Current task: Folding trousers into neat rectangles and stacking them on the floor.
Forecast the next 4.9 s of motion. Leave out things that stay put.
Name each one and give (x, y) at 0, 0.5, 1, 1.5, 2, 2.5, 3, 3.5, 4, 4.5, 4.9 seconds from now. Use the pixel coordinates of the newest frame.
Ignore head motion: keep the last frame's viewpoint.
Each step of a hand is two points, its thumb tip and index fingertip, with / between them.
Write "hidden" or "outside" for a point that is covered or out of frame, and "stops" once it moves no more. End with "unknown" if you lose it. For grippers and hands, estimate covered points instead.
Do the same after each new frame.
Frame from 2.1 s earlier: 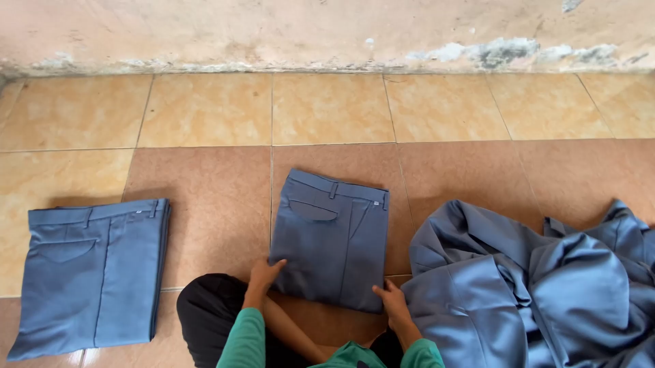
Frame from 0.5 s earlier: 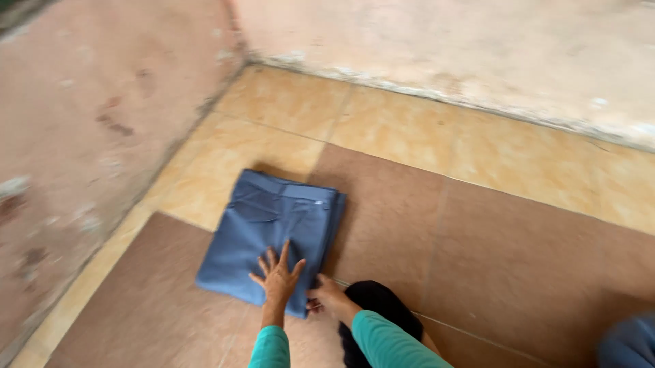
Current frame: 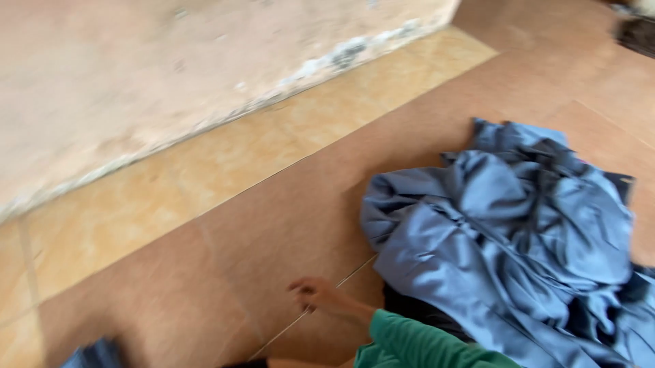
blue-grey trousers: (578, 215) (559, 177) (471, 207) (474, 188) (471, 190) (414, 206) (395, 218) (263, 250) (223, 258) (206, 268) (201, 267)
right hand: (301, 299)/(290, 292) (513, 202)/(527, 191) (390, 242)/(382, 227) (485, 238)/(486, 227) (432, 198)/(424, 203) (357, 255)/(347, 241) (326, 299)/(312, 293) (315, 292)/(300, 286) (307, 247)/(295, 245) (308, 273)/(305, 276) (344, 237)/(353, 234)

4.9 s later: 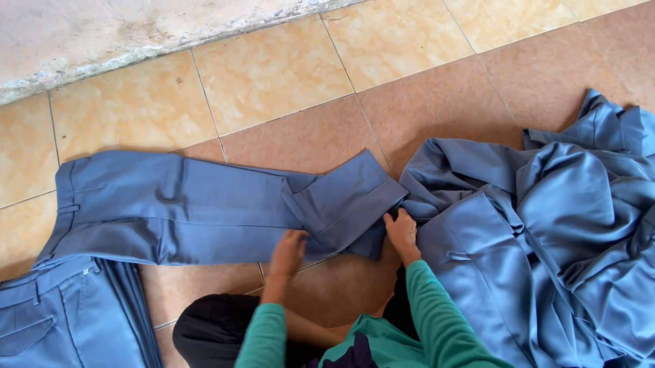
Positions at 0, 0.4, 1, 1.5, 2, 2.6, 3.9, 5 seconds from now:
blue-grey trousers: (225, 213) (225, 212) (230, 215) (245, 200) (238, 196) (276, 203) (250, 210) (295, 229)
left hand: (302, 244)/(306, 235) (310, 255)/(310, 242) (308, 246)/(302, 233) (311, 237)/(314, 225) (306, 234)/(304, 225) (333, 240)/(341, 212) (266, 246)/(256, 226) (347, 291)/(348, 295)
right hand: (386, 215)/(396, 213) (418, 196)/(411, 190) (393, 162)/(401, 163) (428, 173)/(439, 175) (429, 187)/(443, 193) (474, 174)/(487, 168) (365, 221)/(369, 218) (300, 270)/(297, 252)

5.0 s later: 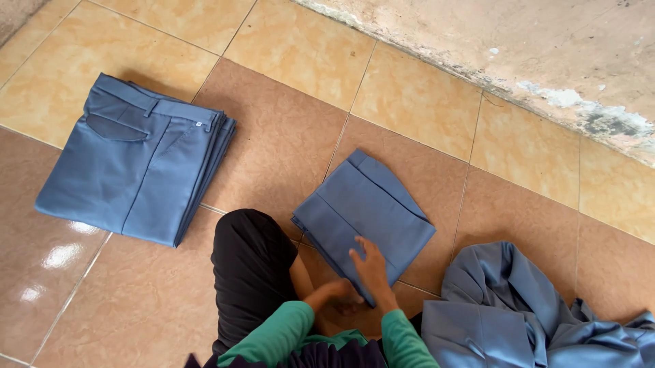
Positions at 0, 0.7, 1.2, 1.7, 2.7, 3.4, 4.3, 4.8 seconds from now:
blue-grey trousers: (363, 220) (380, 234) (397, 232) (388, 228) (386, 228) (352, 228) (112, 174) (174, 115)
left hand: (360, 298)/(356, 302) (326, 239)/(320, 237) (444, 193)/(433, 178) (313, 229)/(311, 217) (330, 220)/(317, 211) (314, 204)/(308, 193) (172, 176)/(139, 152) (187, 177)/(162, 149)
right hand: (351, 252)/(356, 237) (353, 295)/(372, 263) (401, 286)/(398, 277) (401, 285)/(407, 278) (415, 258)/(425, 257) unknown

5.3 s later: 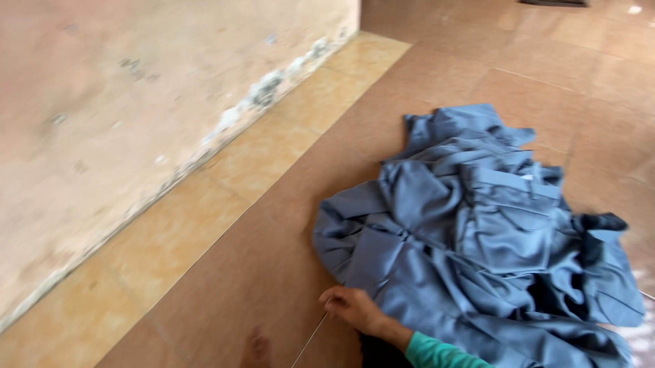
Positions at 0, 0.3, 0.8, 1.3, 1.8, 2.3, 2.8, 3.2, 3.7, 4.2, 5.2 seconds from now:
blue-grey trousers: (509, 220) (493, 204) (443, 216) (419, 212) (425, 210) (372, 259) (365, 284) (349, 286) (194, 326) outside (202, 367)
right hand: (334, 308)/(326, 301) (451, 225)/(481, 197) (369, 286)/(354, 270) (446, 205)/(423, 187) (401, 207)/(404, 200) (225, 361)/(219, 355) (321, 362)/outside (348, 279)/(331, 275) (303, 276)/(285, 270) (296, 347)/(278, 353) (367, 250)/(350, 243)

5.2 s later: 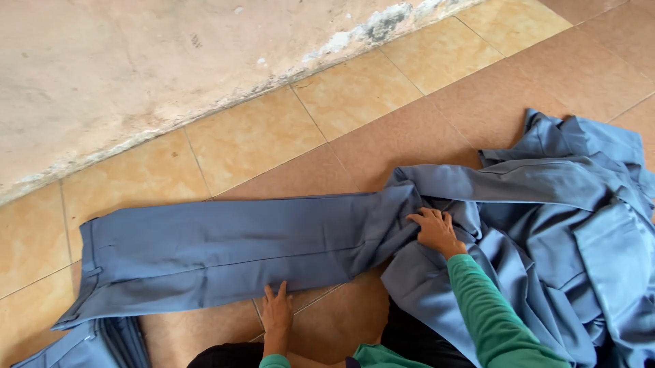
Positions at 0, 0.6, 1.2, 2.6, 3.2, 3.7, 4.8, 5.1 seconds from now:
blue-grey trousers: (241, 256) (246, 250) (254, 253) (268, 245) (265, 271) (269, 261) (307, 260) (313, 264)
left hand: (288, 298)/(284, 280) (283, 306)/(285, 286) (285, 305)/(282, 282) (345, 285)/(340, 257) (398, 323)/(388, 297) (298, 299)/(286, 284) (265, 297)/(243, 310) (277, 312)/(270, 316)
right hand: (425, 230)/(410, 216) (399, 189)/(400, 180) (429, 230)/(437, 202) (431, 214)/(441, 209) (355, 223)/(353, 189) (373, 272)/(388, 258) (330, 315)/(325, 280) (353, 328)/(331, 289)

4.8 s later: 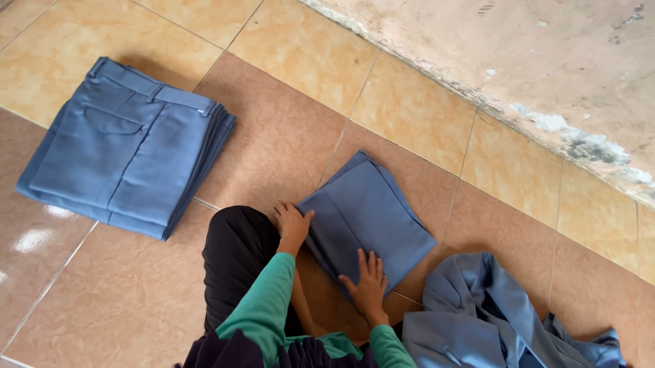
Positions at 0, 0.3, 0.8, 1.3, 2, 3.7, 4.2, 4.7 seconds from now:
blue-grey trousers: (366, 225) (370, 233) (390, 212) (379, 220) (352, 191) hidden hidden hidden
blue-grey trousers: outside outside outside outside outside outside outside (513, 362)
left hand: (310, 212)/(286, 201) (317, 234)/(306, 230) (467, 195)/(453, 167) (330, 219)/(315, 202) (292, 141)/(288, 124) unknown
right hand: (340, 276)/(362, 251) (343, 300)/(360, 262) (408, 285)/(405, 271) (407, 261)/(413, 264) (390, 193)/(396, 182) outside (510, 356)/(518, 350) outside

